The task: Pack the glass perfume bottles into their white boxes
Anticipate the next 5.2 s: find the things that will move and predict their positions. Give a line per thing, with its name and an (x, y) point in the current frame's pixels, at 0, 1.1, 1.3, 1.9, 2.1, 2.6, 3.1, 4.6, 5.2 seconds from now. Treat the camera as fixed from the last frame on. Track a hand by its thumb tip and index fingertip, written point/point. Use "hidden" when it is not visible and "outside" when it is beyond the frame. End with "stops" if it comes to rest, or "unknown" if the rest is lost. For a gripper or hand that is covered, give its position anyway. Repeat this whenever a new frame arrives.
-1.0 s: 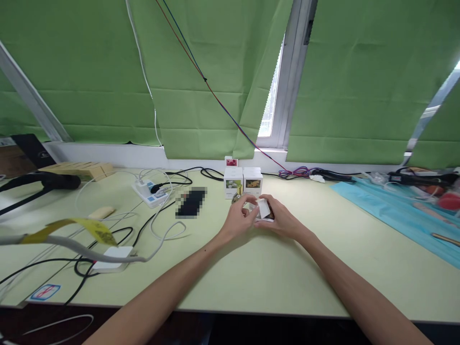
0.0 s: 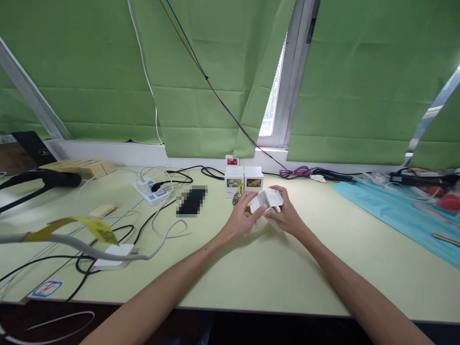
small white perfume box with picture label: (270, 207) (270, 210) (270, 210) (269, 211) (270, 210) (272, 211) (268, 210) (264, 214) (264, 215)
left hand: (265, 206)/(264, 193) (269, 219)/(265, 196) (269, 221)/(264, 196) (268, 223)/(256, 191) (268, 223)/(254, 190) (263, 212)/(249, 184) (242, 197)/(237, 182) (245, 205)/(243, 185) (242, 203)/(244, 184)
right hand: (261, 211)/(270, 191) (262, 215)/(270, 196) (261, 218)/(269, 196) (260, 220)/(269, 198) (260, 218)/(270, 197) (262, 212)/(274, 194) (259, 218)/(268, 197) (259, 228)/(261, 203) (260, 230)/(260, 206)

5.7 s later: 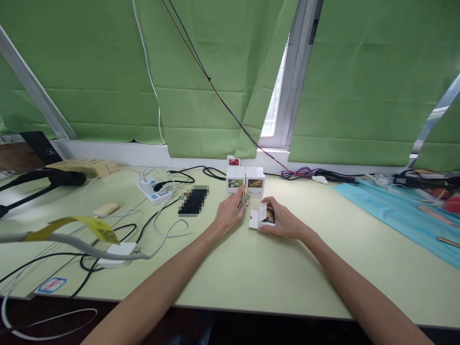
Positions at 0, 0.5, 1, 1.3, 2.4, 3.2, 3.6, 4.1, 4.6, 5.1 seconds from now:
glass perfume bottle with gold cap: (244, 198) (247, 194) (250, 199) (249, 200) (250, 202) (250, 203) (250, 206) (250, 207) stops
left hand: (243, 205)/(245, 186) (249, 194)/(235, 177) (252, 199)/(239, 184) (252, 200)/(240, 185) (256, 203)/(241, 189) (255, 203)/(246, 194) (255, 204)/(248, 198) (254, 202)/(247, 201) (253, 201)/(247, 203) (248, 199)/(247, 204)
right hand: (260, 229)/(262, 206) (261, 222)/(266, 203) stops

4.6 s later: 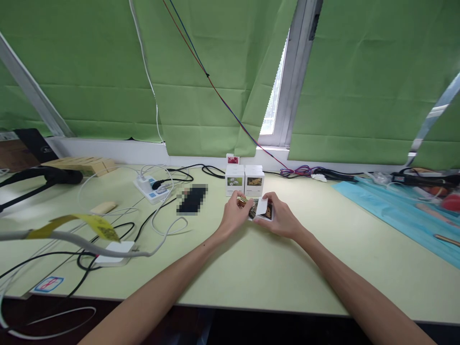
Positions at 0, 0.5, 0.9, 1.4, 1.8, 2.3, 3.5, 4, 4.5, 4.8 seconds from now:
left hand: (252, 199)/(246, 201) (247, 197)/(246, 203) (246, 197)/(246, 204) (247, 197)/(246, 205) (249, 198)/(245, 203) (250, 199)/(245, 206) (252, 202)/(248, 208) stops

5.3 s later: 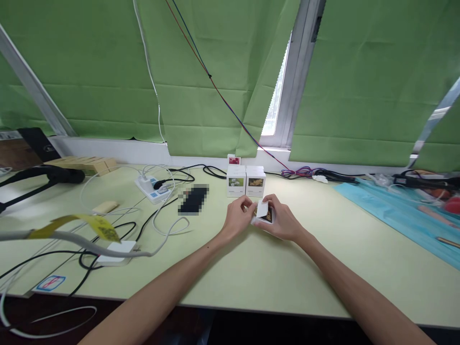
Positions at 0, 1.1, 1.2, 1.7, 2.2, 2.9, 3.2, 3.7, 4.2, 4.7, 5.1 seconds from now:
left hand: (256, 204)/(252, 210) (256, 205)/(253, 209) (256, 204)/(254, 209) (255, 203)/(256, 209) (256, 204)/(256, 209) (258, 205)/(257, 208) (258, 207)/(257, 206) (257, 205)/(258, 206) (245, 192)/(248, 199) (250, 192)/(254, 197) (254, 195)/(258, 195)
right hand: (256, 223)/(264, 206) (256, 223)/(264, 206) (256, 223)/(264, 206) (256, 222)/(264, 205) (257, 222)/(265, 205) (257, 222)/(264, 205) (256, 223)/(264, 205) (256, 222)/(264, 205) (258, 215)/(270, 198) (259, 213)/(272, 196) (259, 213)/(272, 193)

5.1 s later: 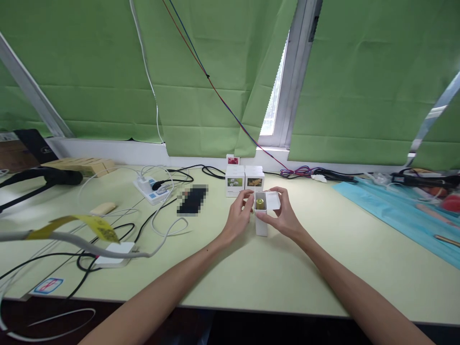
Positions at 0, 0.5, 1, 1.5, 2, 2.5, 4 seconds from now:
left hand: (253, 195)/(256, 195) (258, 198)/(263, 190) (258, 198)/(264, 194) (258, 198)/(266, 195) (260, 199)/(270, 197) (262, 201)/(271, 198) (264, 205)/(265, 194)
right hand: (258, 213)/(270, 193) (258, 215)/(270, 190) (258, 217)/(269, 188) (257, 223)/(268, 186) (259, 217)/(270, 185) (262, 209)/(271, 186) (266, 204)/(269, 190)

